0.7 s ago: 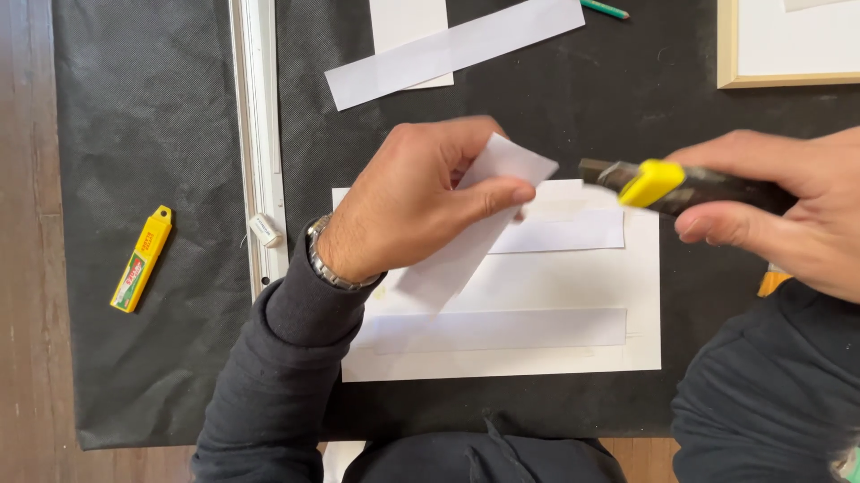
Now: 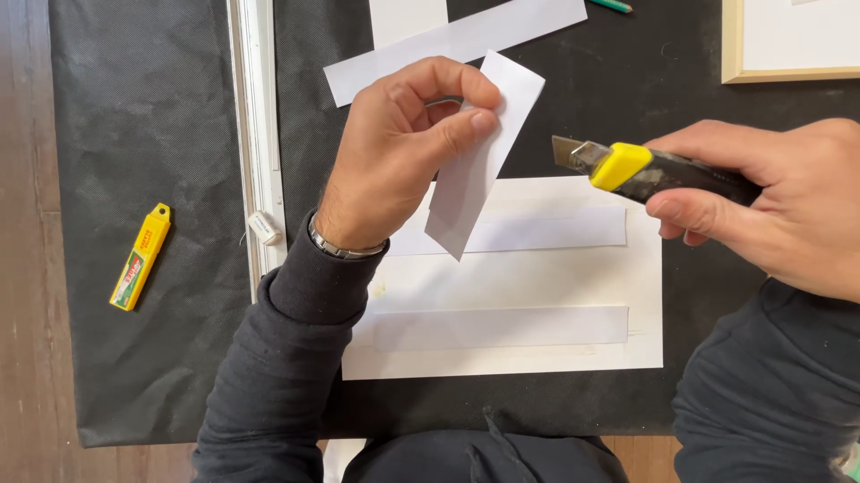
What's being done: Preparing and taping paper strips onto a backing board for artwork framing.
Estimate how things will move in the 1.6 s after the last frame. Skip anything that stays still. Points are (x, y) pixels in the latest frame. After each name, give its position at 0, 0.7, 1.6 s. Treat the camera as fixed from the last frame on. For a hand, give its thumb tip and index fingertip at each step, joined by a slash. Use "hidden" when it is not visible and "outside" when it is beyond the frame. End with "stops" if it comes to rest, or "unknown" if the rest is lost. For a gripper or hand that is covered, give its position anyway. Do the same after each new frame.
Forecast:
short white paper strip: (481, 154) (489, 171) (488, 175)
left hand: (491, 119)/(496, 101) (500, 141)/(503, 127) (503, 145)/(504, 129)

